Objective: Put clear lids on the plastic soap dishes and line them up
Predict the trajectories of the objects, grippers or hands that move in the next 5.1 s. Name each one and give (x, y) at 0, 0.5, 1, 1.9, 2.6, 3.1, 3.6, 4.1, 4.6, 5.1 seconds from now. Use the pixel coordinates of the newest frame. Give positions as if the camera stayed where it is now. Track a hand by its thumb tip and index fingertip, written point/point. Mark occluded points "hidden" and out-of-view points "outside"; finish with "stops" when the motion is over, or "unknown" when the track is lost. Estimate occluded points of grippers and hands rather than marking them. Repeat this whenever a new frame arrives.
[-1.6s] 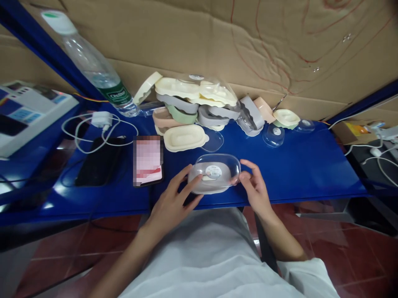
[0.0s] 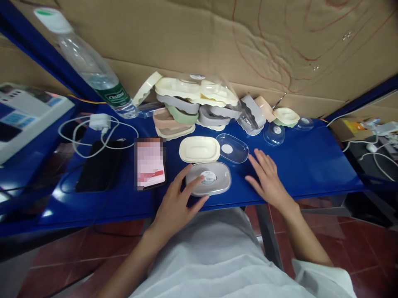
grey soap dish: (208, 179) (259, 176) (285, 156) stops
clear lid with sticker: (209, 177) (262, 174) (287, 154) stops
cream soap dish tray: (200, 149) (200, 149) (200, 172) (205, 175) (207, 176) (213, 191) (212, 187) (212, 187) (213, 186) hidden
cream soap dish tray: (146, 89) (146, 89) (146, 89) (146, 89) (145, 97) (199, 157) (196, 157) stops
grey soap dish: (253, 109) (253, 109) (253, 109) (253, 109) (253, 109) (253, 109) (253, 109) (253, 109) (233, 162) (215, 184)
left hand: (202, 193)/(203, 176) (210, 190)/(206, 164) (201, 187)/(205, 176) (202, 191)/(206, 182) (202, 193)/(206, 188) (207, 205)/(208, 203) (206, 202)/(208, 199) (205, 201)/(207, 201) (205, 200)/(211, 189) (209, 201)/(212, 186)
right hand: (244, 178)/(244, 157) (271, 192)/(270, 175) (241, 172)/(235, 155) (179, 137)/(168, 128) (158, 116)/(159, 115) (211, 170)/(207, 166) (246, 137)/(241, 129) (252, 116)/(255, 114) (244, 183)/(243, 174) (225, 201)/(217, 195)

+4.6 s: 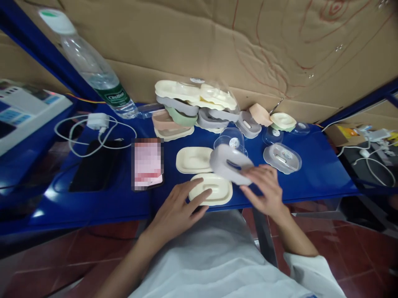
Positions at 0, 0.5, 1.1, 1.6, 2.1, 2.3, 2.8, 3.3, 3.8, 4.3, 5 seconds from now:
cream soap dish tray: (195, 160) (195, 160) (195, 160) (195, 160) (195, 160) (195, 160) (199, 162) (203, 166) (209, 174) (205, 178) (204, 177)
grey soap dish: (231, 165) (213, 186) (214, 188) (213, 186) (210, 190) (216, 187) (304, 190) (303, 153) (307, 155) stops
clear lid with sticker: (231, 139) (231, 139) (231, 143) (231, 164) (210, 188) (217, 185) (307, 191) (306, 153) stops
grey soap dish: (177, 106) (177, 106) (177, 106) (177, 106) (177, 106) (177, 106) (177, 106) (177, 106) (177, 106) (177, 106) (166, 100)
left hand: (203, 202)/(209, 192) (206, 204)/(210, 188) (204, 204)/(211, 193) (203, 201)/(198, 173) (204, 205)/(196, 170) (205, 203)/(202, 173) (198, 189)/(201, 177) (196, 189)/(202, 180) (199, 190)/(202, 182) (197, 193)/(201, 188) (197, 192)/(201, 188)
right hand: (242, 186)/(241, 176) (223, 204)/(214, 197) (218, 153)/(232, 134) (230, 179)/(224, 157) (212, 206)/(203, 194) (216, 205)/(211, 189) (296, 196)/(309, 185) (304, 151)/(312, 143) (237, 158)/(231, 151) (180, 127)/(169, 121) (169, 93)/(166, 93)

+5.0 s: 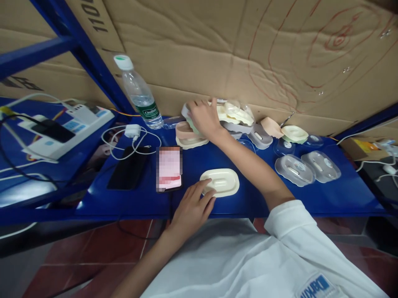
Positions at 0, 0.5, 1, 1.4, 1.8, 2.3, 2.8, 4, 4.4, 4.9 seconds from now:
clear lid with sticker: (246, 146) (246, 146) (246, 146) (246, 146) (246, 146) (246, 146) (246, 146) (224, 185) (227, 182) (246, 186)
cream soap dish tray: (220, 182) (220, 183) (219, 183) (221, 185) (208, 183) hidden hidden hidden hidden hidden
grey soap dish: (189, 114) (196, 122) (198, 120) (206, 127) (222, 177) (218, 178) (220, 179) (223, 187) (225, 184) (245, 188)
left hand: (211, 198)/(215, 194) (212, 197)/(215, 194) (212, 198)/(216, 194) (212, 198)/(216, 195) (210, 197)/(215, 190) (209, 193)/(207, 174) (214, 194)/(214, 183) (219, 201)/(212, 179) (216, 199)/(214, 176) (213, 197)/(214, 177)
right hand: (192, 109)/(189, 108) (193, 110)/(190, 112) (201, 129)/(203, 126) (222, 143)/(217, 137) (241, 199)/(229, 189) (231, 196)/(225, 186) (241, 191)/(234, 176) (236, 196)/(230, 180) (232, 199)/(237, 179) (252, 200)/(255, 183)

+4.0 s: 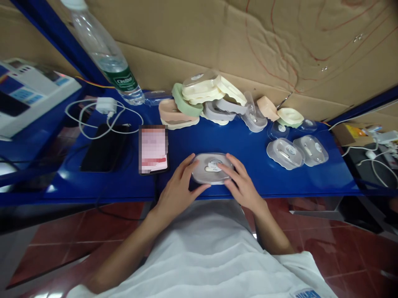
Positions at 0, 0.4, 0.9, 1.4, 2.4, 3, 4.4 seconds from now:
clear lid with sticker: (212, 167) (215, 164) (235, 168) (350, 183) (334, 154) stops
grey soap dish: (211, 169) (214, 166) (233, 169) (338, 180) (331, 156) stops
pink soap dish: (176, 113) (176, 113) (176, 113) (176, 113) (180, 114) (197, 136) (240, 153)
clear lid with sticker: (156, 97) (156, 97) (156, 97) (156, 97) (156, 97) (156, 97) (167, 103)
left hand: (208, 183)/(200, 161) (205, 181)/(203, 158) (202, 179)/(202, 159) (204, 179)/(205, 162) (174, 116)/(172, 111) (187, 145)/(186, 142) (161, 111)/(163, 102)
right hand: (225, 178)/(220, 162) (222, 182)/(226, 161) (241, 182)/(245, 166) (332, 192)/(358, 196) (291, 158)/(316, 141) (220, 161)/(219, 139) (205, 155)/(204, 144)

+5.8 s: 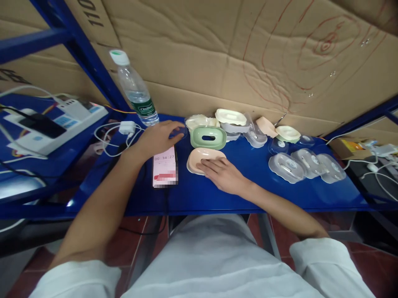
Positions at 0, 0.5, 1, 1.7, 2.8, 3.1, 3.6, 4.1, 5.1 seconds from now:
pink soap dish: (206, 161) (204, 159) (204, 159) (207, 158) (214, 158) (213, 158) (214, 157) (215, 156) (316, 195)
clear lid with sticker: (177, 132) (175, 129) (175, 132) (203, 156) (215, 156) (215, 156) (215, 154) (216, 153) (324, 200)
green soap dish: (208, 137) (208, 137) (208, 137) (208, 137) (208, 137) (208, 137) (208, 137) (208, 137) (215, 144)
left hand: (181, 135)/(183, 130) (173, 131)/(176, 125) (181, 141)/(178, 124) (211, 166)/(208, 147) (215, 171)/(220, 147) (213, 172)/(219, 147) (211, 170)/(218, 146) (211, 168)/(217, 145) (199, 152)/(212, 144)
right hand: (207, 174)/(195, 165) (207, 173)/(195, 166) (209, 174)/(195, 167) (209, 173)/(204, 152) (223, 169)/(216, 152) (223, 168)/(218, 151) (221, 169)/(218, 149) (223, 168)/(222, 144) (306, 207)/(338, 201)

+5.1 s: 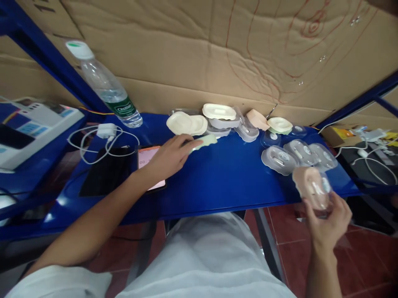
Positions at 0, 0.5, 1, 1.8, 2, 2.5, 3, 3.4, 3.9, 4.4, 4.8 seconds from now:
pink soap dish: (309, 186) (316, 178) stops
clear lid with sticker: (317, 191) (321, 177) (320, 173) stops
green soap dish: (203, 142) (202, 155) (197, 156) (196, 145) (199, 151) (204, 158) (207, 164) (209, 150) (211, 140) (213, 142) (212, 143)
cream soap dish tray: (180, 123) (180, 123) (180, 123) (198, 146) (201, 152) (206, 164) (213, 179) hidden hidden hidden hidden
left hand: (187, 152)/(201, 143) (198, 168)/(207, 166) (200, 174)/(200, 169) (199, 170)/(198, 168) (203, 170)/(201, 169) (205, 178)/(204, 176) (205, 194)/(214, 173) (196, 170)/(206, 160) (194, 164)/(202, 153) (191, 157)/(199, 145) (172, 134)/(174, 118)
right hand: (300, 199)/(330, 191) (312, 190)/(332, 179) (225, 151)/(218, 141) (221, 165)/(212, 161) (223, 171)/(215, 167) (223, 181)/(220, 166) (221, 182)/(212, 167) (223, 173)/(216, 159) (225, 166)/(218, 146) stops

